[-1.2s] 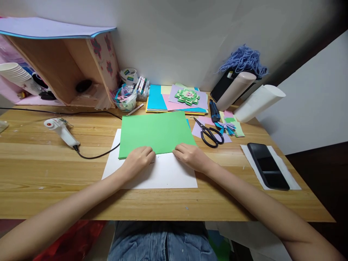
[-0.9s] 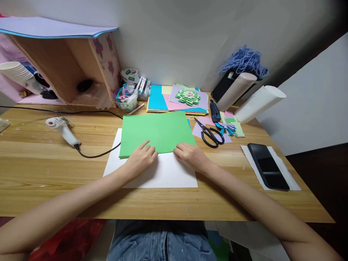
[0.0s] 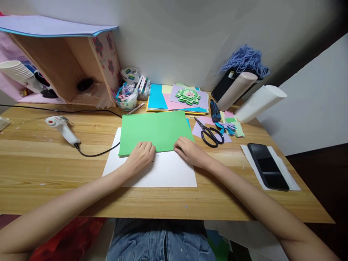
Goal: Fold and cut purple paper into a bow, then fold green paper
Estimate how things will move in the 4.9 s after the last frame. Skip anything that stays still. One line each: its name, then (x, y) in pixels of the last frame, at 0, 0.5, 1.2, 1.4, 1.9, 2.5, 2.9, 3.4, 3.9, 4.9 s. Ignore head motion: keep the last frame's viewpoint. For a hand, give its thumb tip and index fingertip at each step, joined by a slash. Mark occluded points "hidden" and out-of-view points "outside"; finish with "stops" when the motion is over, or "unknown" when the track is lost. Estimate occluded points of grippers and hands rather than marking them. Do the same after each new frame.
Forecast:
left hand: (150, 150)/(151, 155) (150, 151)/(150, 154) (142, 154)/(143, 155) (138, 155)/(140, 158) (134, 155)/(137, 158) (129, 155)/(131, 157) (128, 154)/(125, 155) (125, 159)/(126, 162) (128, 152)/(126, 156) (131, 159)/(142, 154)

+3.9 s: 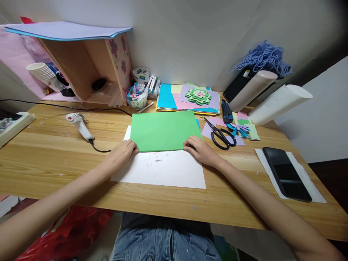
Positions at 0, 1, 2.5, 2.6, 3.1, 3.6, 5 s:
left hand: (137, 149)/(135, 153) (140, 156)/(150, 152) (161, 150)/(158, 153) (160, 150)/(158, 153) (160, 152)/(166, 153) (160, 156)/(164, 153) (179, 151)/(177, 154)
right hand: (184, 147)/(186, 150) (187, 148)/(182, 149) (179, 148)/(181, 150) (179, 148)/(181, 149) (179, 148)/(179, 147) (182, 150)/(179, 152) (191, 149)/(191, 151)

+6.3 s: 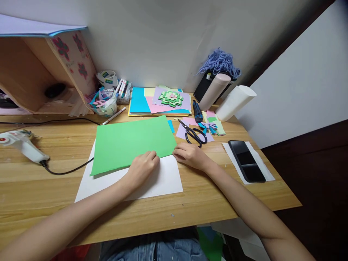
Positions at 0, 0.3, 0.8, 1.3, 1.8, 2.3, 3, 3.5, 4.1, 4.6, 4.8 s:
left hand: (152, 162)/(153, 165) (155, 158)/(154, 162) (156, 155)/(155, 158) (157, 154)/(154, 157) (156, 154)/(153, 158) (151, 158)/(150, 160) (128, 164)/(130, 167) (113, 169)/(113, 170) (99, 179)/(105, 178) (98, 174)/(100, 177) (99, 171)/(103, 172)
right hand: (175, 154)/(175, 157) (175, 153)/(174, 154) (174, 151)/(176, 151) (175, 151)/(173, 153) (177, 154)/(177, 158) (163, 159)/(162, 160) stops

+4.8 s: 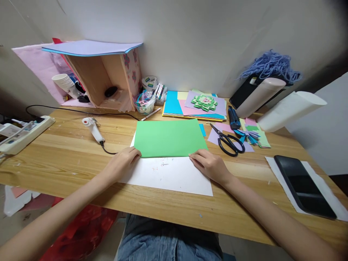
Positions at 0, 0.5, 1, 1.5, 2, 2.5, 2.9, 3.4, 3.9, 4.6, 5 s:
left hand: (138, 156)/(140, 158) (140, 155)/(138, 155) (142, 158)/(143, 159) (141, 158)/(142, 158) (141, 162)/(143, 160) (150, 165)/(151, 159) (157, 162)/(162, 157) (167, 165)/(169, 158) (155, 161)/(158, 162) (157, 157)/(156, 158) (149, 158)/(147, 160)
right hand: (193, 159)/(191, 159) (194, 158)/(190, 157) (193, 156)/(190, 157) (192, 152)/(192, 155) (194, 157)/(191, 158) (195, 159)/(188, 157) (192, 159)/(186, 157) (190, 160)/(180, 156) (186, 158)/(182, 157) (185, 152)/(185, 155) (185, 152)/(185, 155)

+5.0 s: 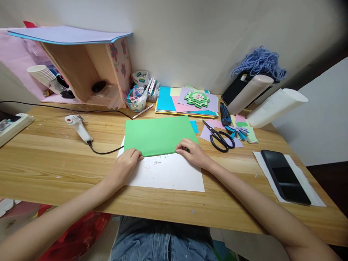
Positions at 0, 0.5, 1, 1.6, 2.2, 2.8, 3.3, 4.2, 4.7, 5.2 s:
left hand: (141, 158)/(140, 160) (137, 156)/(133, 159) (132, 159)/(130, 160) (131, 155)/(126, 158) (131, 160)/(132, 161) (132, 155)/(131, 157) (132, 155)/(130, 157) (143, 157)/(147, 156) (161, 154)/(161, 156) (157, 153)/(160, 154)

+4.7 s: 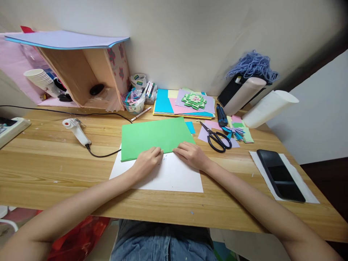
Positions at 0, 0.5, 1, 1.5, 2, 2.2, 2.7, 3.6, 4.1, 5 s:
left hand: (160, 156)/(160, 158) (155, 155)/(158, 156) (153, 155)/(157, 156) (154, 154)/(155, 155) (150, 153)/(153, 155) (135, 156)/(141, 157) (129, 154)/(132, 155) (132, 152)/(132, 153) (129, 154)/(132, 154) (130, 147)/(132, 150)

